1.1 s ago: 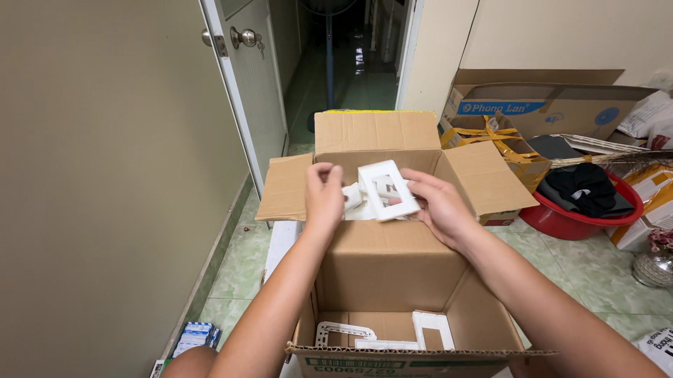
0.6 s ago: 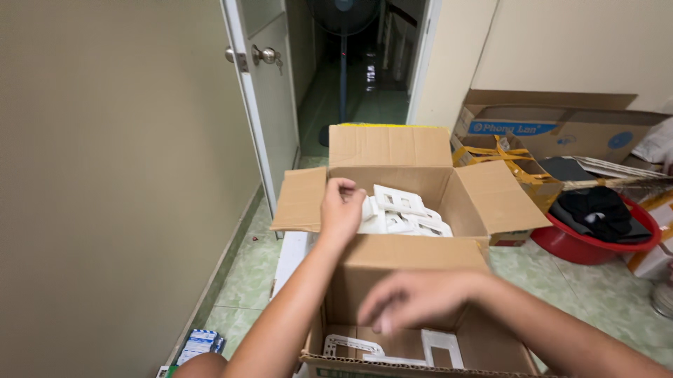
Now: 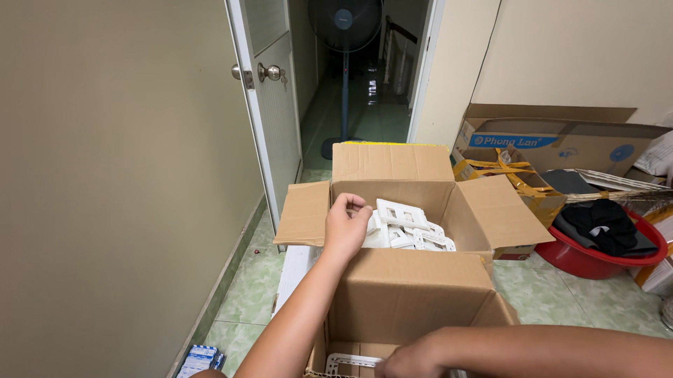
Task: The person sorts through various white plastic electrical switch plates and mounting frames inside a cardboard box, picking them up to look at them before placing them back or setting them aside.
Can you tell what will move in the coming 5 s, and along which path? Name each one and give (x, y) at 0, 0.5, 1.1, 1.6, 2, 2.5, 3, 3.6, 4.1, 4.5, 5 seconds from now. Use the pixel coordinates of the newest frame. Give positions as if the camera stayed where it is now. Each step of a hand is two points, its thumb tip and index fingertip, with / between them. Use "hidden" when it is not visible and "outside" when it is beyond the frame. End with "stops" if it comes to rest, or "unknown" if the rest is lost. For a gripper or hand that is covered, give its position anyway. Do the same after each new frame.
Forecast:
white switch plate with rectangular opening: (400, 318) (401, 263) (405, 212) (406, 211) (408, 209) (408, 209) (408, 214) (410, 214) (410, 207) stops
left hand: (366, 209)/(365, 206) (376, 201)/(373, 207) (393, 212)/(384, 195) (394, 213)/(388, 195) (394, 215)/(389, 200) (394, 214)/(389, 197) (391, 211)/(381, 197) (406, 223)/(397, 199) (395, 210)/(389, 193) (397, 213)/(397, 201) (393, 207)/(390, 197)
right hand: outside (401, 259)/(400, 257) (422, 224)/(416, 203) (416, 215)/(417, 205) (419, 214)/(421, 202) (421, 210)/(423, 194) (422, 206)/(423, 196) (417, 211)/(410, 207) (423, 207)/(421, 201) (413, 217)/(416, 208) (434, 210)/(423, 199)

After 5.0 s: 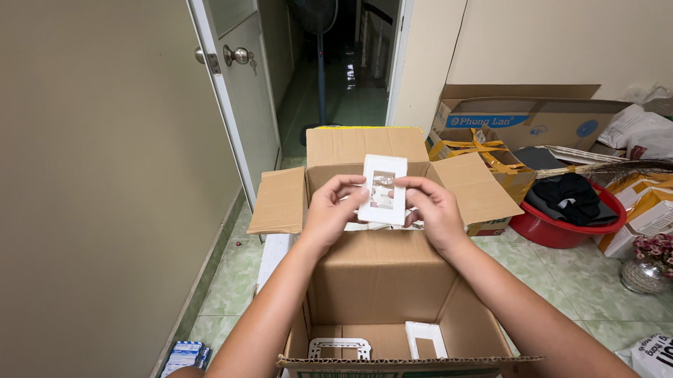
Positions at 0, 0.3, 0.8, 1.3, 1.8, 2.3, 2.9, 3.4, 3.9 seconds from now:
left hand: (367, 191)/(364, 181) (370, 196)/(365, 185) (369, 191)/(365, 185) (364, 187)/(367, 188) (367, 193)/(362, 188) (367, 193)/(360, 187) (384, 209)/(371, 189) (369, 197)/(361, 182) (366, 199)/(357, 187)
right hand: (408, 192)/(397, 181) (401, 192)/(396, 182) (402, 192)/(396, 183) (403, 188)/(395, 184) (400, 193)/(399, 184) (400, 192)/(398, 182) (400, 200)/(397, 191) (400, 192)/(406, 180) (394, 202)/(404, 183)

